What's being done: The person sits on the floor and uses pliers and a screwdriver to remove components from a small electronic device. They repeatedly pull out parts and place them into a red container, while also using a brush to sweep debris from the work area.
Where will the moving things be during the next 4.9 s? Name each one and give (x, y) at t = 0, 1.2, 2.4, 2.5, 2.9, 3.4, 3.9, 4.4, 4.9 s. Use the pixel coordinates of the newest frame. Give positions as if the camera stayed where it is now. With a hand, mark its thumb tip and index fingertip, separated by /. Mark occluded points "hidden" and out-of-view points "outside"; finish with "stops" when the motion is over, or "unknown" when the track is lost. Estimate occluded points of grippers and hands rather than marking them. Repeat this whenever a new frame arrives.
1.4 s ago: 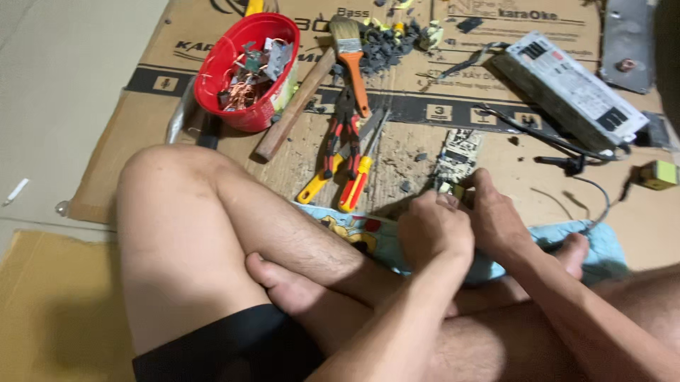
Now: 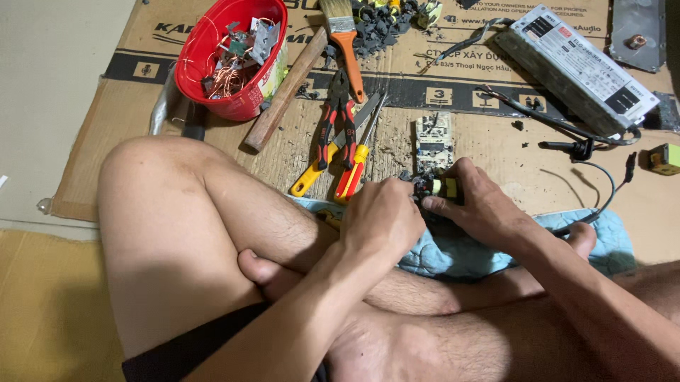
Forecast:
circuit board: (436, 161) (439, 158) (447, 161) (448, 159) (448, 158) (447, 157) (449, 127) (413, 165) (413, 171)
amber-handled screwdriver: (410, 191) hidden hidden hidden hidden (441, 155) (430, 166) (417, 178) (403, 190)
left hand: (407, 213)/(408, 205) (415, 199)/(415, 195) (425, 163)/(430, 164) (425, 162)/(430, 162) (430, 168)/(432, 166) (436, 154)/(434, 161) (449, 162)/(449, 168) (410, 191)/(415, 187) (393, 200)/(400, 198)
right hand: (421, 201)/(444, 177) (430, 199)/(451, 176) (419, 200)/(446, 178) (418, 198)/(446, 178) (419, 197)/(446, 176) (422, 196)/(449, 177) (418, 196)/(448, 179) (418, 213)/(438, 177) (424, 216)/(440, 179)

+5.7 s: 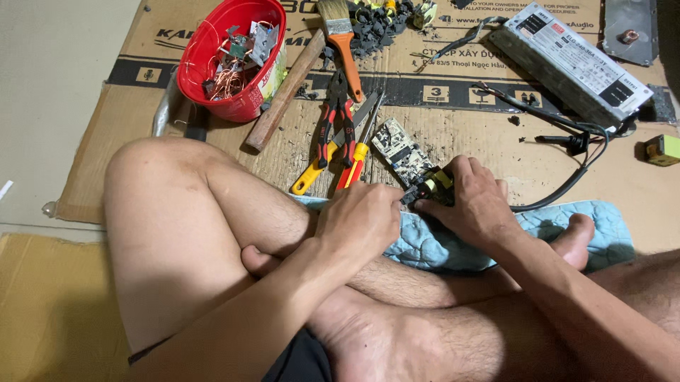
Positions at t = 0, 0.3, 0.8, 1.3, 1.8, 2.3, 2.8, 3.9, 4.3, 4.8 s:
circuit board: (414, 164) (413, 162) (416, 161) (414, 159) (409, 160) (410, 160) (409, 163) (443, 144) stops
amber-handled screwdriver: (404, 197) hidden hidden hidden hidden hidden (406, 184) (408, 182) (409, 181) (416, 171)
left hand: (394, 208)/(400, 213) (402, 226)/(404, 199) (407, 212)/(415, 218) (402, 202)/(407, 217) (388, 222)/(399, 207) (395, 207)/(402, 204) (395, 191)/(400, 200) (386, 191)/(397, 194) (405, 190)/(410, 188) (406, 179)/(413, 180)
right hand: (416, 209)/(451, 179) (419, 207)/(448, 179) (430, 204)/(452, 178) (417, 202)/(450, 174) (424, 200)/(451, 166) (430, 197)/(448, 164) (432, 198)/(444, 166) (434, 169)/(470, 152) (440, 186)/(455, 152) (438, 182)/(450, 154)

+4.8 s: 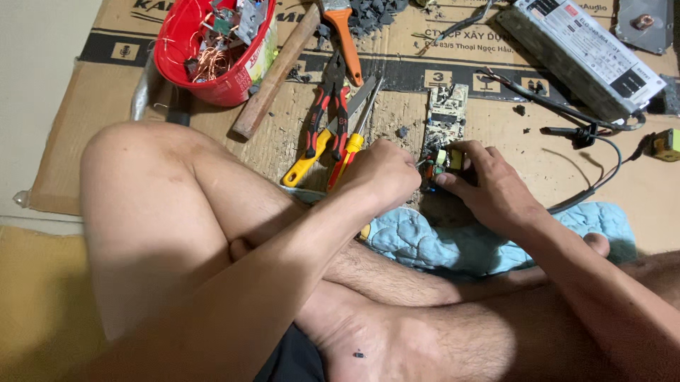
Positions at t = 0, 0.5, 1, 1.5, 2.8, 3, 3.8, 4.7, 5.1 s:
circuit board: (444, 136) (446, 134) (446, 138) (444, 136) (448, 133) (447, 136) (455, 136) (459, 132) (446, 133)
amber-handled screwdriver: (418, 166) (414, 158) (410, 150) (406, 142) hidden hidden hidden (440, 152) (425, 158)
left hand: (407, 174)/(414, 174) (413, 211)/(414, 205) (416, 182)/(421, 182) (414, 141)/(405, 150) (422, 177)/(432, 183) (422, 171)/(437, 173) (442, 171)/(449, 172) (429, 163)/(428, 175) (420, 169)/(431, 172)

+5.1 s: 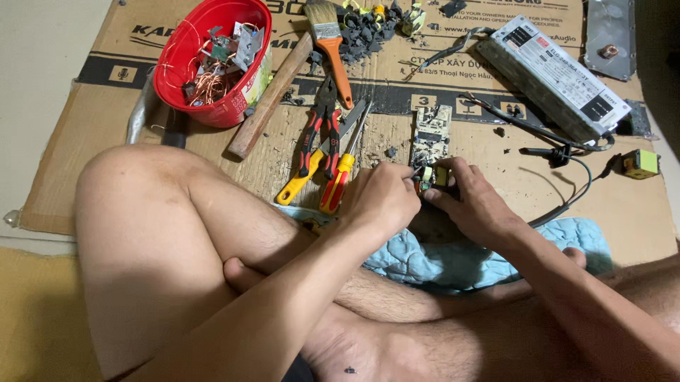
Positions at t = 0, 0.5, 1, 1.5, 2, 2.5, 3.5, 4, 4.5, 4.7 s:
circuit board: (430, 153) (431, 153) (432, 152) (433, 150) (425, 151) (408, 159) (402, 176) (401, 173) (407, 172) (416, 177)
amber-handled screwdriver: (410, 177) (408, 182) (407, 189) (406, 195) (361, 194) (361, 194) (368, 192) (373, 190) hidden hidden
left hand: (405, 188)/(416, 190) (409, 191)/(417, 184) (411, 181)/(419, 179) (405, 180)/(411, 189) (355, 211)/(352, 193) (348, 206)/(347, 189) (353, 224)/(356, 200) (350, 228)/(360, 193) (391, 199)/(388, 202) (395, 181)/(396, 191)
right hand: (427, 193)/(439, 164) (426, 191)/(439, 163) (427, 192)/(440, 163) (433, 186)/(445, 158) (407, 193)/(430, 165) (421, 178)/(432, 170) (433, 201)/(446, 175) (433, 199)/(450, 175) (433, 199)/(448, 177) (433, 200)/(445, 179)

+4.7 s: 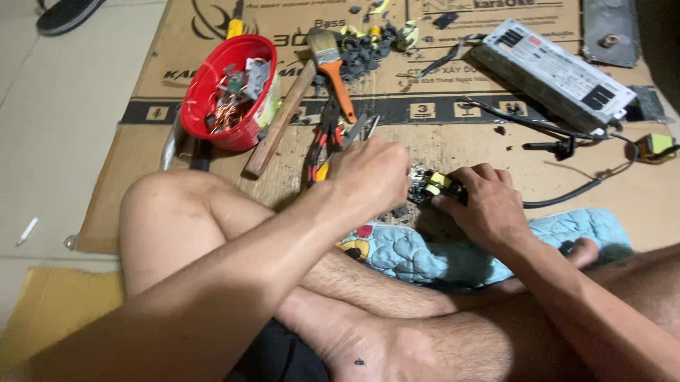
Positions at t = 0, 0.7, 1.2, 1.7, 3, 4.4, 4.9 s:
amber-handled screwdriver: hidden hidden hidden hidden (359, 225) hidden (357, 240)
left hand: (394, 183)/(397, 193) (395, 183)/(399, 190) (397, 200)/(400, 205) (395, 204)/(398, 203) (395, 198)/(409, 196) (411, 214)/(424, 208) (394, 200)/(409, 197)

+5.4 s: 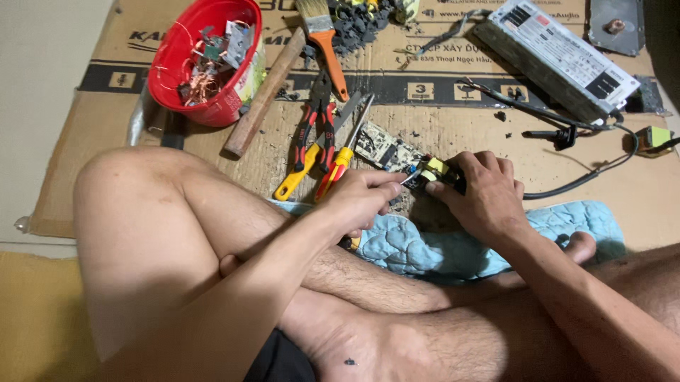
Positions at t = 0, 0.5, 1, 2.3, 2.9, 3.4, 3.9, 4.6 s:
amber-handled screwdriver: (369, 218) (405, 175) hidden (330, 221) stops
red and black pliers: (317, 120) (317, 120) (317, 120) (313, 118) (293, 111) (293, 111) (293, 111) (302, 106)
red and yellow screwdriver: (342, 159) (342, 159) (342, 159) (342, 159) (342, 159) (341, 153) (329, 148) (322, 154)
left hand: (393, 185)/(399, 177) (395, 202)/(410, 187) (334, 168)/(338, 145) (328, 175)/(321, 152) (339, 177)/(325, 165) (357, 192)/(345, 170) (325, 189)/(327, 156) (309, 121)/(288, 101)
right hand: (431, 186)/(450, 168) (434, 187)/(451, 168) (415, 186)/(424, 162) (416, 170)/(419, 162) (419, 168)/(422, 160) (416, 165)/(424, 159) (425, 161)/(432, 154) (429, 197)/(444, 163)

